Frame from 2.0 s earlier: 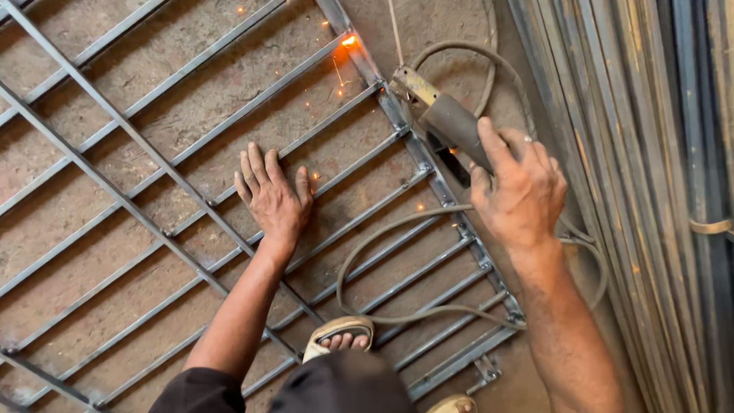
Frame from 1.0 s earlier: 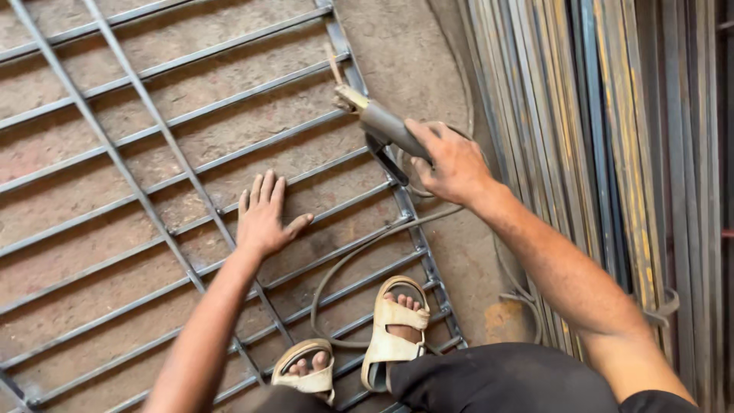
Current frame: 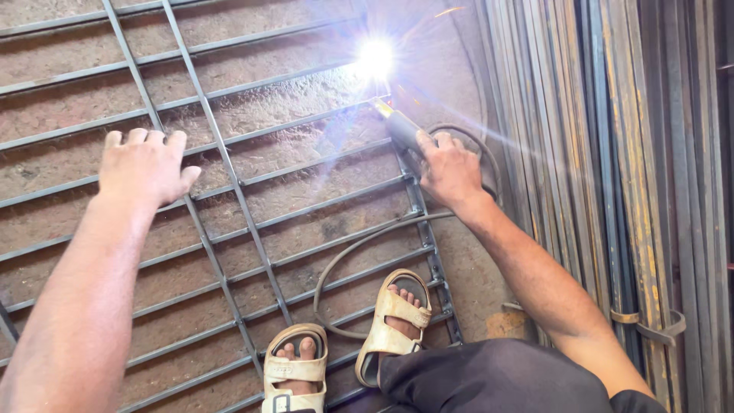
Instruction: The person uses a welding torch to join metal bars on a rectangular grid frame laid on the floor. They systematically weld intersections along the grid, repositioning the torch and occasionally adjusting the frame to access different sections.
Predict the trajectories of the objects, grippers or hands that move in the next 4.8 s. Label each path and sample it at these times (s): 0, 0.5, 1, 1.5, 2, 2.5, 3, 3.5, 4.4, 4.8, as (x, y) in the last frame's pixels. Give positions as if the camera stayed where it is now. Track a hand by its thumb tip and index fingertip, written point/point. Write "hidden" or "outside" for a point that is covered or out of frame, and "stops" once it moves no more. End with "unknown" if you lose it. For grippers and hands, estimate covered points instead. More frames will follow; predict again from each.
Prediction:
grey welding electrode holder: (404, 130) (403, 127) (397, 128) (394, 125) (392, 124) (391, 123) (383, 78) (370, 75) stops
left hand: (197, 172)/(173, 142) (212, 166)/(192, 132) (202, 168)/(181, 138) (196, 170)/(176, 140) (194, 169)/(176, 137) (194, 167)/(177, 136) (205, 165)/(185, 132) (202, 174)/(182, 141) stops
right hand: (426, 163)/(418, 131) (428, 161)/(419, 131) (425, 164)/(414, 131) (422, 162)/(412, 130) (423, 159)/(411, 128) (420, 159)/(409, 129) (407, 118)/(402, 87) (389, 116)/(388, 84) (382, 118)/(385, 80) (382, 113)/(384, 82)

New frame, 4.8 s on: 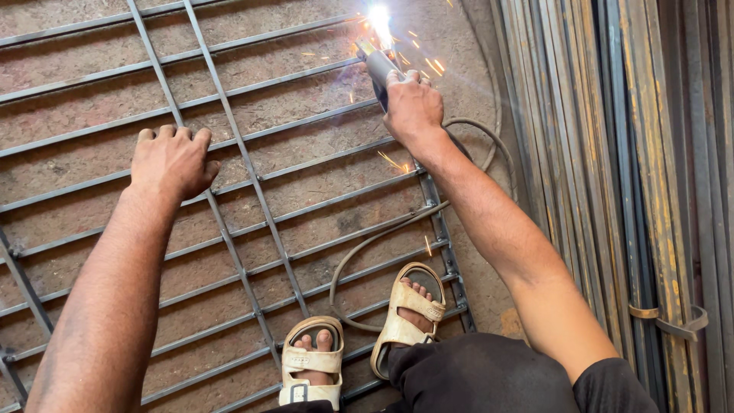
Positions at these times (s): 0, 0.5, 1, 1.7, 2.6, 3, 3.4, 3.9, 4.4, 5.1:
grey welding electrode holder: (381, 69) (378, 69) (377, 69) (379, 68) (371, 22) stops
left hand: (219, 168)/(199, 141) (218, 168)/(200, 141) (216, 169)/(199, 142) (216, 170)/(201, 141) (204, 184)/(187, 157) (213, 178)/(198, 149) stops
right hand: (397, 109)/(398, 78) (388, 114)/(394, 73) (387, 114)/(395, 80) (394, 102)/(398, 82) (386, 64)/(390, 29) (381, 70)/(388, 29) (383, 70)/(390, 28) (385, 68)/(388, 29) stops

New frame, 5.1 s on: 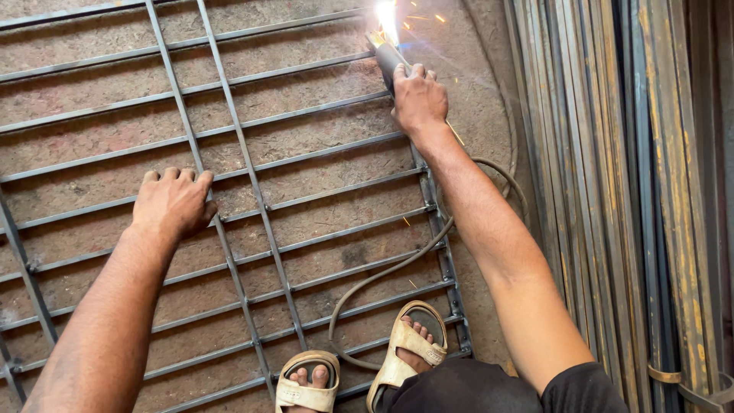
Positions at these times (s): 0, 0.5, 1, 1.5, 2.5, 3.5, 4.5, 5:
grey welding electrode holder: (389, 60) (393, 61) (406, 62) (462, 59) outside (324, 16) (334, 18) (332, 17)
grey welding cable: (360, 285) (360, 285) (360, 285) (360, 285) (360, 285) (281, 134) (286, 148) (288, 147)
left hand: (218, 208)/(203, 178) (220, 204)/(206, 174) (293, 255)/(286, 225) (358, 319)/(355, 295) (288, 82)/(287, 65) (256, 97)/(260, 88) (266, 109)/(274, 105) (268, 106)/(276, 101)
right hand: (402, 103)/(405, 64) (413, 92)/(411, 62) (414, 89)/(422, 62) (461, 83)/(455, 61) (456, 43)/outside (307, 18)/(308, 23) (313, 30)/(318, 29) (313, 27)/(319, 27)

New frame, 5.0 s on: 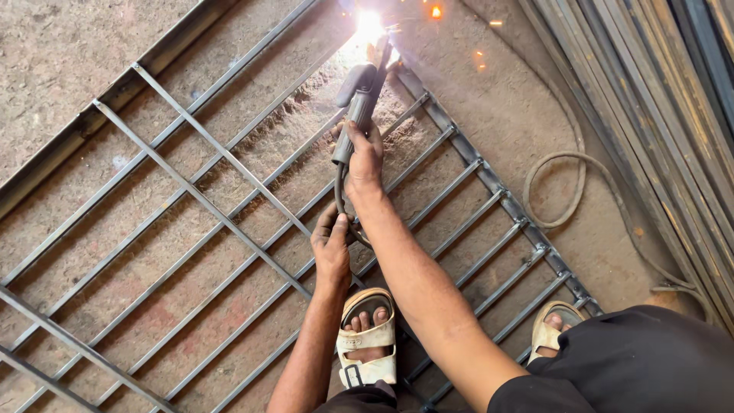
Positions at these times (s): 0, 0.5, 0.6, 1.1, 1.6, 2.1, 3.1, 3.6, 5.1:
grey welding electrode holder: (361, 103) (360, 102) (359, 102) (355, 104) (354, 103) (356, 102) (330, 76) (295, 44) (309, 56)
grey welding cable: (342, 210) (343, 209) (342, 210) (339, 208) (342, 208) (344, 208) (329, 198) (258, 190) (277, 190)
left hand: (343, 216)/(342, 203) (343, 215)/(343, 200) (343, 215)/(342, 201) (341, 214)/(339, 200) (343, 215)/(341, 199) (346, 216)/(344, 199) (325, 199)/(321, 181) (203, 133)/(201, 112) (256, 163)/(246, 147)
right hand: (349, 123)/(351, 117) (351, 123)/(349, 117) (349, 123)/(347, 116) (343, 123)/(339, 118) (344, 123)/(342, 118) (345, 118)/(341, 116) (327, 93)/(320, 90) (288, 44)/(271, 59) (297, 68)/(295, 73)

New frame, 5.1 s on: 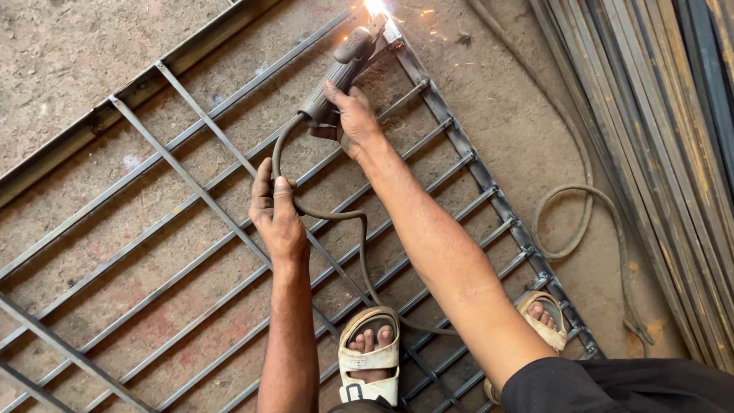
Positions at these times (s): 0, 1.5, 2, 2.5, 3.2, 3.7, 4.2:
grey welding electrode holder: (342, 72) (343, 74) (344, 75) (350, 72) (386, 146) (423, 146) (629, 259)
grey welding cable: (302, 208) (306, 211) (310, 211) (320, 208) (372, 277) outside outside
left hand: (282, 179)/(271, 160) (289, 182)/(278, 161) (293, 182)/(283, 162) (306, 186)/(292, 165) (403, 193)/(379, 171) (437, 201)/(406, 159) (499, 349)/(473, 304)
right hand: (328, 84)/(324, 87) (334, 83)/(327, 86) (336, 83)/(329, 84) (339, 82)/(335, 90) (412, 180)/(389, 165) (437, 182)/(416, 171) (645, 284)/(603, 286)

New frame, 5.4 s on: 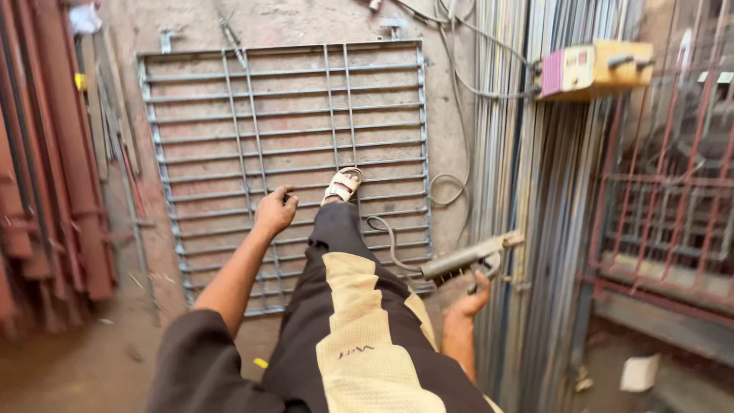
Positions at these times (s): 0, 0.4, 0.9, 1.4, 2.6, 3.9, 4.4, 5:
grey welding electrode holder: (470, 257) (490, 347) (463, 312) (371, 349) outside outside outside outside
grey welding cable: (391, 239) (391, 239) (391, 239) (391, 239) (391, 239) (391, 239) (391, 239) outside
left hand: (293, 199)/(288, 188) (259, 295)/(251, 286) (253, 397)/(247, 393) outside outside/(251, 404) outside outside outside
right hand: (481, 271)/(462, 254) (508, 348)/(488, 328) (475, 353)/(453, 332) (382, 365)/(368, 343) outside outside outside outside

